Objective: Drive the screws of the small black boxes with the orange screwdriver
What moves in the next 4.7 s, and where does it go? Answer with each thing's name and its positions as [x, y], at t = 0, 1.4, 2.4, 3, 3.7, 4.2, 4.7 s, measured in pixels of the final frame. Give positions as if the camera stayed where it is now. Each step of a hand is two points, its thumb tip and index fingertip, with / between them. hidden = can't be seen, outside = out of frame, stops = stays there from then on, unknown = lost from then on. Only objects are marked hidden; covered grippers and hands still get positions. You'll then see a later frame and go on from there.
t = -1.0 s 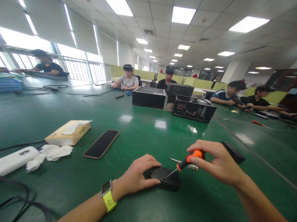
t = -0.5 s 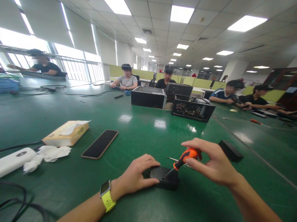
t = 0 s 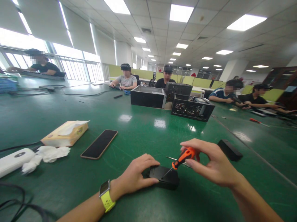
orange and black screwdriver: [179, 162] [182, 148] stops
clear tester screwdriver: [184, 163] [181, 161] [183, 181] [190, 164] [193, 165] stops
left hand: [159, 183]/[161, 166] [158, 182]/[161, 166] [158, 181]/[161, 167] [157, 181]/[160, 167] [159, 187]/[161, 171] stops
right hand: [187, 160]/[181, 147] [182, 164]/[185, 163] [186, 185]/[189, 185] [190, 167]/[192, 168] [166, 193]/[164, 173] [167, 195]/[166, 173] [195, 169]/[197, 170]

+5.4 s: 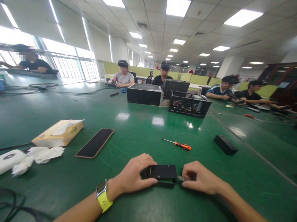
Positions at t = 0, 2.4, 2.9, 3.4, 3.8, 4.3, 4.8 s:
clear tester screwdriver: [181, 179] [189, 160] stops
small black box: [162, 175] hidden hidden hidden hidden [245, 153] [245, 153]
small black box: [226, 145] [226, 145] [226, 145] [226, 145] [226, 144] [182, 145] [163, 170]
left hand: [157, 182]/[159, 168] [153, 174]/[157, 167] [153, 174]/[157, 168] [153, 175]/[157, 168] [153, 175]/[157, 168] [154, 171]/[154, 148] [154, 179]/[160, 157]

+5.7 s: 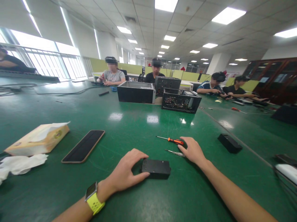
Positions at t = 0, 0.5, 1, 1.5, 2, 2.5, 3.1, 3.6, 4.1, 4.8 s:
orange and black screwdriver: [172, 141] [183, 145] [184, 145] [180, 147] [176, 147] [177, 148] [179, 148] [177, 147] [179, 149] [176, 147]
right hand: [179, 145]/[178, 139] [192, 134]/[188, 137] [196, 135]/[192, 136] [194, 137]/[190, 132] [179, 138]/[176, 134] [185, 141]/[179, 135] [185, 142]/[181, 134] [185, 142]/[181, 136] [184, 143]/[180, 136] [184, 145]/[180, 137]

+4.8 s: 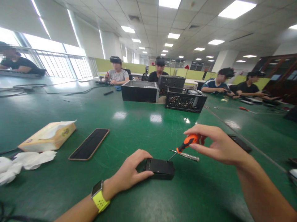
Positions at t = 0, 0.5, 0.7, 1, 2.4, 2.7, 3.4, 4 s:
orange and black screwdriver: [182, 147] [185, 151] [182, 147] [182, 147] [183, 153] [177, 154] [177, 156] [177, 156]
right hand: [190, 145]/[185, 138] [188, 148]/[193, 146] [189, 145]/[187, 140] [189, 143]/[189, 142] [190, 145]/[189, 143] [183, 148]/[182, 146] [185, 152]/[189, 150] [186, 153]/[191, 152]

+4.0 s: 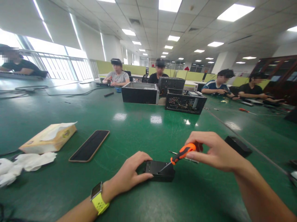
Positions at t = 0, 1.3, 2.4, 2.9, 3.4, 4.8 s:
orange and black screwdriver: [177, 158] [179, 161] [178, 161] [176, 159] [170, 160] [183, 148]
right hand: [186, 155]/[190, 154] [185, 157]/[198, 159] [185, 153]/[180, 147] [185, 156]/[178, 146] [177, 158]/[171, 145] [184, 139]/[187, 137]

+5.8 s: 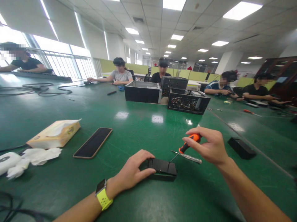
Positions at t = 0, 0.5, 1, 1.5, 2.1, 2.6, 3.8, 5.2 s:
orange and black screwdriver: [184, 147] [184, 146] [182, 144] [184, 147] [183, 147] [179, 151] [180, 152] [178, 153]
right hand: [184, 139]/[187, 137] [184, 137]/[186, 135] [186, 139]/[183, 130] [185, 136]/[184, 131] [185, 139]/[185, 132] [183, 141]/[183, 137] [183, 143]/[184, 138] [188, 148]/[183, 138]

